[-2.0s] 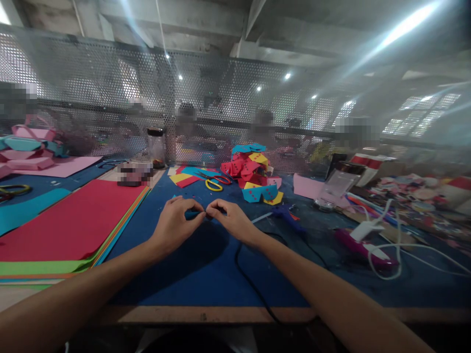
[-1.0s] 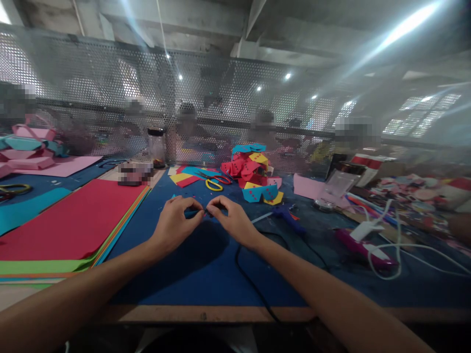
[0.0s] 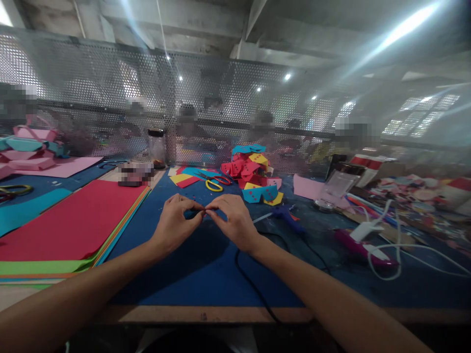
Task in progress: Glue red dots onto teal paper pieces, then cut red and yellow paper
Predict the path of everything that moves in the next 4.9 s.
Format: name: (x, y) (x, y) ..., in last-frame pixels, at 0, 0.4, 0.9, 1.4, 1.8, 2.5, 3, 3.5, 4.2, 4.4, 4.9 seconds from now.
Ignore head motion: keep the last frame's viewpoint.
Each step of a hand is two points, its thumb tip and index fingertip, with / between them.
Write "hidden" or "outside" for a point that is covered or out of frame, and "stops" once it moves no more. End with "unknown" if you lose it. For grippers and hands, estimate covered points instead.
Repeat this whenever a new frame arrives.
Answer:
left hand: (201, 211)/(205, 211) (201, 210)/(204, 210) (200, 211)/(206, 212) (201, 212)/(205, 212) (201, 213)/(204, 213) (201, 213)/(204, 213) (201, 213)/(204, 213) (200, 212)/(204, 214) (173, 188)/(180, 192) (172, 197)/(184, 195) (167, 198)/(180, 198)

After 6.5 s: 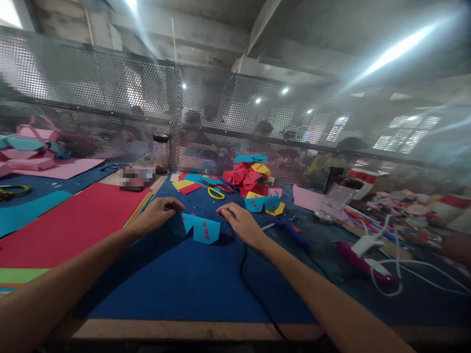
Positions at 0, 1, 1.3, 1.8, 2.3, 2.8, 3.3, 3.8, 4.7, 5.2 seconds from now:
teal paper glasses with red dots: (194, 226) (197, 217) (194, 219) (193, 221) (200, 233) (207, 262) (211, 263) (209, 271) (209, 273) (204, 279)
left hand: (175, 210)/(184, 209) (181, 197)/(182, 200) (181, 192)/(184, 199) (184, 204)/(183, 202) (185, 208)/(186, 207) (197, 224)/(198, 222) (201, 225)/(201, 223) (204, 225)/(200, 228) stops
right hand: (223, 209)/(216, 213) (218, 216)/(219, 222) (217, 218)/(218, 224) (214, 222)/(216, 228) (227, 199)/(219, 212) (205, 224)/(206, 225) (206, 225)/(206, 227) stops

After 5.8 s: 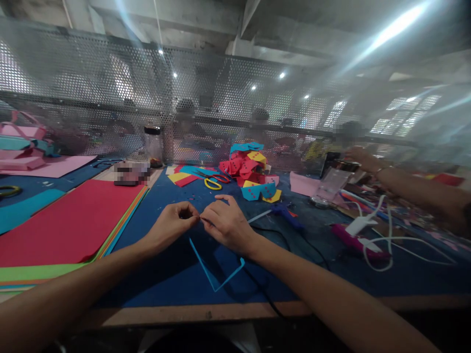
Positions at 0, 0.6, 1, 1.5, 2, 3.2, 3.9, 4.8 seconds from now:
teal paper glasses with red dots: (203, 265) (202, 264) (201, 264) (200, 266) (195, 267) (192, 267) (194, 262) (190, 266)

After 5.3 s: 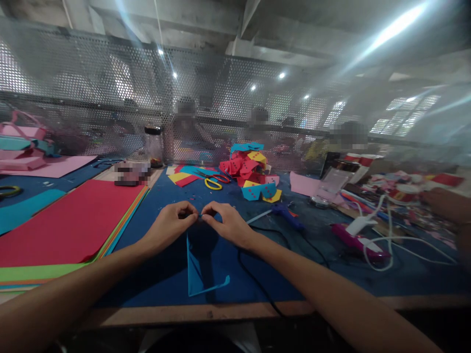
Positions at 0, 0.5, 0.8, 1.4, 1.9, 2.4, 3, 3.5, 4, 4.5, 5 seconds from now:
teal paper glasses with red dots: (191, 266) (190, 266) (191, 262) (190, 265) (190, 263) (189, 261) (189, 253) (194, 236) (192, 227) stops
left hand: (197, 215)/(198, 219) (197, 216)/(199, 220) (196, 214)/(197, 217) (198, 214)/(199, 218) (196, 213)/(197, 216) (195, 212)/(197, 215) (190, 208)/(192, 208) (181, 196)/(181, 198) (182, 195)/(180, 197) (180, 195)/(177, 201) (177, 191)/(177, 199)
right hand: (203, 217)/(202, 218) (203, 216)/(203, 220) (205, 211)/(202, 214) (203, 213)/(205, 218) (204, 213)/(204, 217) (205, 211)/(202, 214) (212, 202)/(207, 204) (216, 199)/(212, 206) (198, 244)/(207, 233) (215, 202)/(213, 212) (212, 204)/(213, 215)

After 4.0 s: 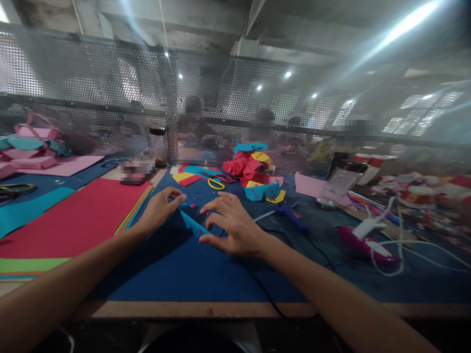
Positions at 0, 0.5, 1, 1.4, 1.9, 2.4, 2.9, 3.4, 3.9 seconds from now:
teal paper glasses with red dots: (194, 226) (194, 224) (194, 223) (194, 224) (194, 223) (230, 177) (262, 177) stops
right hand: (200, 242)/(209, 232) (217, 201)/(215, 211) (214, 203)/(215, 214) (212, 208)/(213, 217) (211, 214)/(213, 219) (254, 167)/(254, 174) (273, 170)/(273, 167) stops

